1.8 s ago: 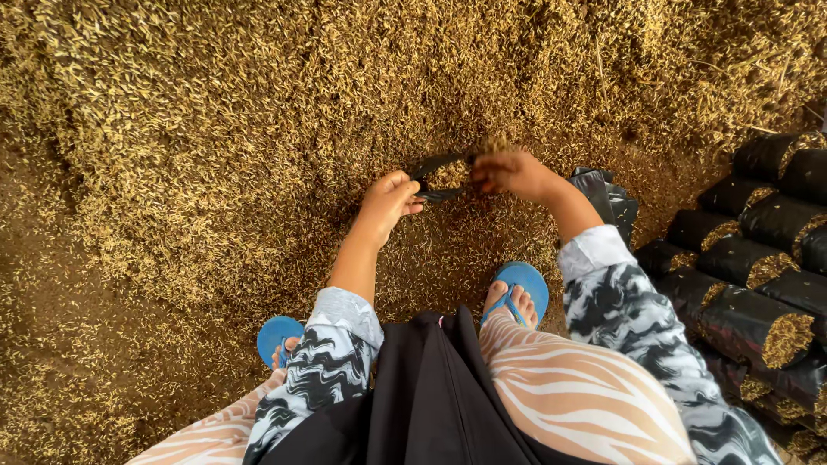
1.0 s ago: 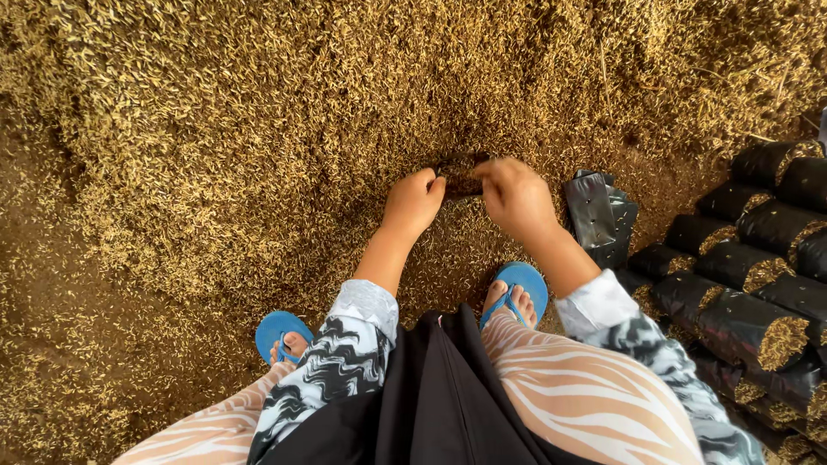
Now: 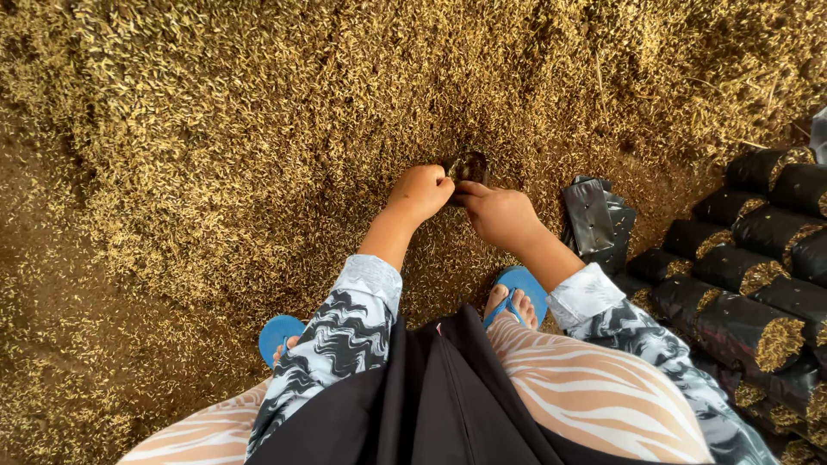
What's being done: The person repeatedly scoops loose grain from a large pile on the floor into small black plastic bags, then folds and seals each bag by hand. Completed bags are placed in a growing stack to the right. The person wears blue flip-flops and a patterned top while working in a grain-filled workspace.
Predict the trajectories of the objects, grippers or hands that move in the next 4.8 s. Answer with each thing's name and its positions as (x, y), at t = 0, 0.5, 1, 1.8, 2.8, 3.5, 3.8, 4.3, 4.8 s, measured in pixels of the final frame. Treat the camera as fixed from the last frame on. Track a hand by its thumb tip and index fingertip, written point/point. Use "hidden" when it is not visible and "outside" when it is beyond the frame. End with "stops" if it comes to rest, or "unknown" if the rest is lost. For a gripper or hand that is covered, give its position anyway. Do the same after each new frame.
small black plastic bag of grain: (468, 172) (468, 178) (453, 175) (449, 170) (451, 171) (446, 170) (443, 173) (452, 178) (456, 180)
left hand: (450, 179)/(440, 188) (451, 172)/(440, 176) (440, 189)/(429, 168) (440, 177)/(423, 178) (400, 170)/(413, 184) (439, 189)/(428, 201) (432, 186)/(423, 199) (432, 189)/(426, 193) (433, 189)/(430, 195)
right hand: (475, 212)/(457, 199) (479, 190)/(494, 176) (481, 188)/(479, 171) (463, 203)/(455, 175) (481, 132)/(483, 118) (466, 159)/(469, 146) (463, 174)/(473, 163) (452, 104)/(448, 69) (472, 153)/(473, 122)

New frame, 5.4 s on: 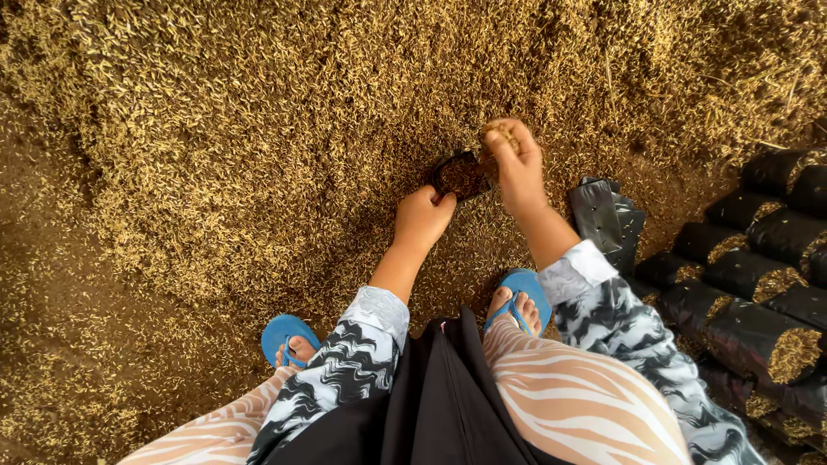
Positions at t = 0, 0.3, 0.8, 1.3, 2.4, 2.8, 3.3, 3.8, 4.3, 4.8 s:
left hand: (453, 196)/(441, 207) (449, 198)/(440, 207) (445, 197)/(436, 207) (449, 163)/(440, 160) (454, 179)/(433, 193) (451, 180)/(432, 192) (445, 183)/(434, 195) (440, 184)/(433, 189) (444, 176)/(435, 175) (454, 158)/(446, 159)
right hand: (489, 137)/(488, 133) (466, 168)/(464, 155) (471, 222)/(450, 182) (469, 159)/(474, 143) (516, 118)/(530, 89) (489, 169)/(489, 154) (502, 142)/(497, 142) (457, 203)/(460, 168) (462, 196)/(461, 171) (467, 153)/(467, 143)

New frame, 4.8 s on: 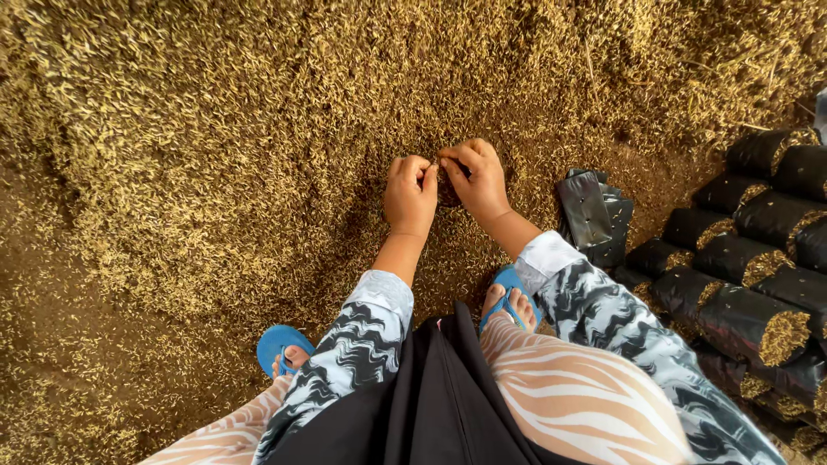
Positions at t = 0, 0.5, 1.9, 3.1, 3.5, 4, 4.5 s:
small black plastic bag of grain: (446, 183) (443, 185) (438, 187) (470, 188) (802, 250) outside outside
left hand: (434, 167)/(427, 168) (435, 189)/(420, 202) (426, 190)/(419, 195) (458, 187)/(451, 190) (661, 233)/(658, 217) (739, 283)/(740, 274) (720, 276)/(723, 268)
right hand: (446, 161)/(446, 151) (452, 229)/(444, 194) (441, 228)/(438, 189) (464, 214)/(476, 158) (763, 274)/outside outside outside

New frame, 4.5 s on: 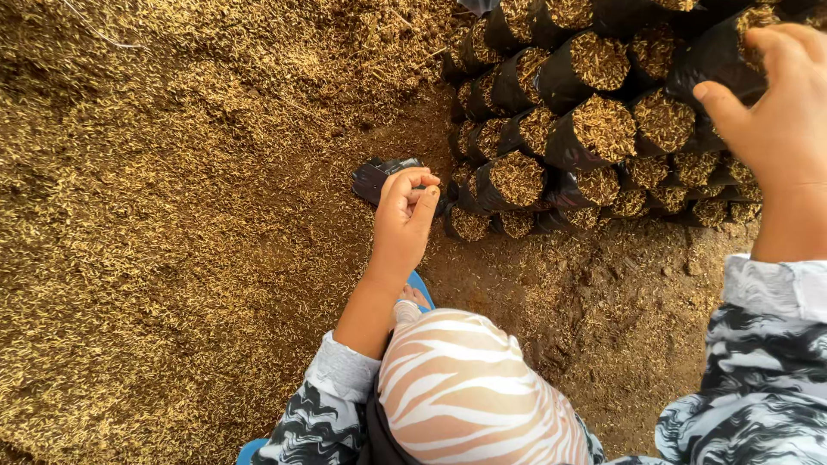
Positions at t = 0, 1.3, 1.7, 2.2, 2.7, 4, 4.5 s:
empty black plastic bag: hidden (378, 187) (344, 223) (341, 224) (389, 163) (292, 212) (274, 232)
empty black plastic bag: hidden hidden (340, 227) (336, 228) (378, 204) stops
left hand: (434, 192)/(435, 184) (356, 227)/(354, 220) (336, 223)/(338, 217) (330, 221)/(337, 229) (367, 210)/(373, 213) (295, 227)/(298, 227) (298, 244)/(257, 232)
right hand: (722, 100)/(766, 56) (376, 193)/(382, 189) (344, 225)/(350, 222) (350, 212)/(350, 213) (400, 153)/(397, 156) (315, 213)/(314, 201) (296, 227)/(285, 215)

